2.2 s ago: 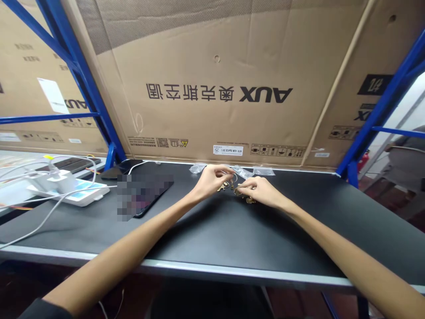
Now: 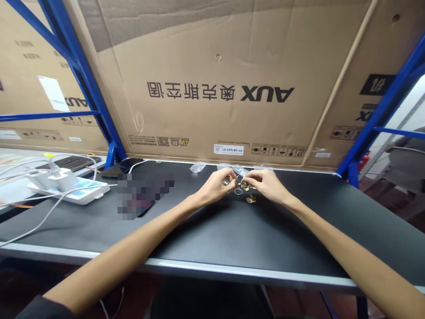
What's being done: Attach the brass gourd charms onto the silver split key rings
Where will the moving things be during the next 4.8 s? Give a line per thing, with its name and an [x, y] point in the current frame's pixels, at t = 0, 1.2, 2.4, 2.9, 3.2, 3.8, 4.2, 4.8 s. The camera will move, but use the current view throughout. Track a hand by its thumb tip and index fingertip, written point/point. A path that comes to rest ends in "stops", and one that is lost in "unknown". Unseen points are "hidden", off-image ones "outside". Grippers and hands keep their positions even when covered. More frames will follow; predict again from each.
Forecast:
right hand: [244, 179]/[243, 185] [246, 175]/[239, 178] [244, 180]/[242, 185] [239, 181]/[235, 180] [241, 182]/[234, 180] [242, 182]/[242, 184] [236, 183]/[235, 181] [240, 183]/[238, 186]

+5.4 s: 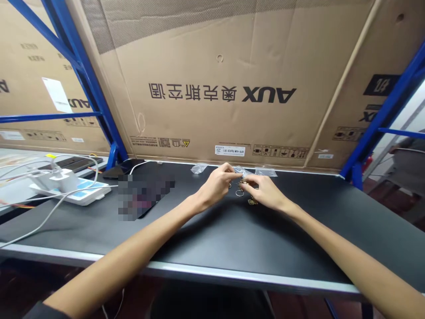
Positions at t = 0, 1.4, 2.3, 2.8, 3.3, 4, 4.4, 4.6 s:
left hand: [229, 179]/[244, 176] [247, 187]/[247, 177] [239, 174]/[240, 178] [239, 178]/[242, 180] [241, 181]/[243, 182] [243, 184]/[244, 186] [237, 177]/[236, 183] [238, 178]/[236, 184]
right hand: [241, 184]/[242, 192] [244, 178]/[241, 183] [243, 175]/[241, 179] [242, 179]/[240, 183] [240, 188]/[238, 180] [242, 188]/[241, 173] [242, 181]/[241, 186] [242, 180]/[242, 186]

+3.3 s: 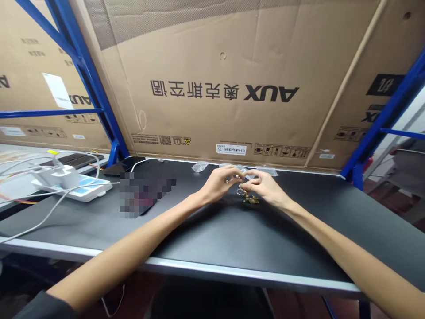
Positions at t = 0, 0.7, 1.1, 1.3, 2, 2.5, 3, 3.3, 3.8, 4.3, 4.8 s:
key ring with brass gourd charms: [244, 185] [243, 185] [241, 182] [241, 183] [234, 190] [238, 187] [232, 190] stops
left hand: [243, 180]/[245, 180] [244, 182]/[245, 185] [238, 176]/[237, 181] [239, 176]/[238, 182] [234, 190]/[235, 194] [243, 185]/[247, 182] [239, 180]/[235, 185] stops
right hand: [241, 186]/[240, 178] [243, 186]/[243, 172] [243, 179]/[242, 184] [243, 178]/[244, 185] [256, 165]/[253, 169] [243, 180]/[245, 189] [250, 179]/[249, 186] [259, 179]/[261, 186] unknown

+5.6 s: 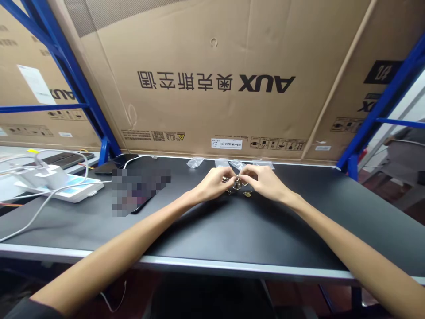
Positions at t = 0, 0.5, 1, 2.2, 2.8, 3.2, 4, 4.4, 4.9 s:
brass gourd charm: [242, 181] [240, 177] [237, 173] [239, 173] [239, 176] [240, 177] [237, 180] [237, 182] [238, 184]
left hand: [237, 179]/[236, 183] [234, 178]/[234, 184] [237, 167]/[237, 171] [238, 170]/[233, 173] [237, 172]/[237, 175] [229, 174]/[238, 173] [233, 167]/[236, 169] [231, 168]/[235, 171] [234, 174]/[238, 177]
right hand: [241, 176]/[240, 181] [242, 179]/[237, 184] [236, 176]/[238, 178] [239, 175]/[241, 175] [241, 176]/[240, 175] [241, 178]/[240, 177] [239, 178]/[236, 186] [238, 180]/[240, 189] [241, 179]/[245, 192]

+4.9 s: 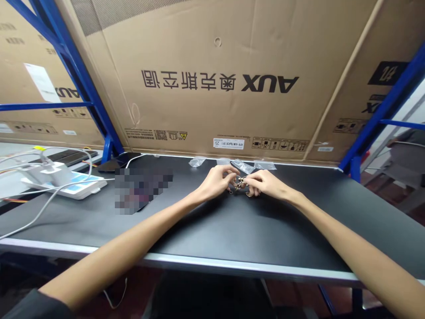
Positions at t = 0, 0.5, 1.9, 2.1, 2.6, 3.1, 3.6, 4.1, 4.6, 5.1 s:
silver split key ring: hidden hidden [247, 192] [248, 193] [249, 196] [246, 200] [250, 201] [253, 200] [254, 195] [251, 193]
left hand: [236, 174]/[240, 176] [227, 180]/[229, 181] [233, 184]/[240, 182] [231, 183]/[238, 188] [241, 186]/[241, 193] [231, 187]/[240, 181] [237, 181]/[238, 177] [237, 183]/[240, 181] stops
right hand: [244, 179]/[247, 192] [246, 184]/[244, 185] [247, 187]/[249, 190] [248, 185]/[249, 188] [243, 182]/[242, 185] [245, 195]/[251, 196] [242, 199]/[245, 199] [246, 198]/[251, 199] [247, 197]/[252, 196] [249, 198]/[249, 191]

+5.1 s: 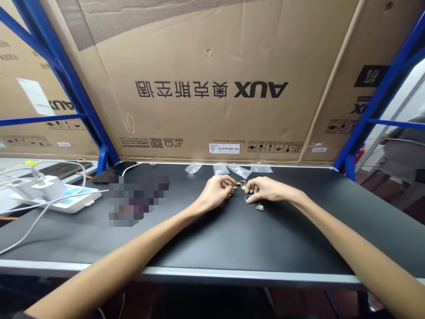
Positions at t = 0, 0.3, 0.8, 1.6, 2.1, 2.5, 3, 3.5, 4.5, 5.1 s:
silver split key ring: [248, 198] [243, 194] [240, 182] [239, 182] [236, 179] [237, 179] [237, 179] [237, 179] [238, 177] [234, 181]
left hand: [234, 188]/[237, 187] [235, 187]/[236, 185] [240, 182]/[237, 186] [241, 179]/[236, 183] [239, 178]/[236, 181] [238, 177]/[238, 181] [240, 179]/[240, 183] [240, 179]/[242, 183] [237, 181]/[236, 188] [235, 180]/[233, 186]
right hand: [247, 203]/[247, 195] [241, 196]/[242, 193] [238, 178]/[237, 180] [238, 179]/[239, 183] [239, 177]/[238, 181] [239, 177]/[240, 182] [239, 177]/[239, 183] [239, 177]/[239, 183] [240, 177]/[238, 179] [240, 184]/[236, 186]

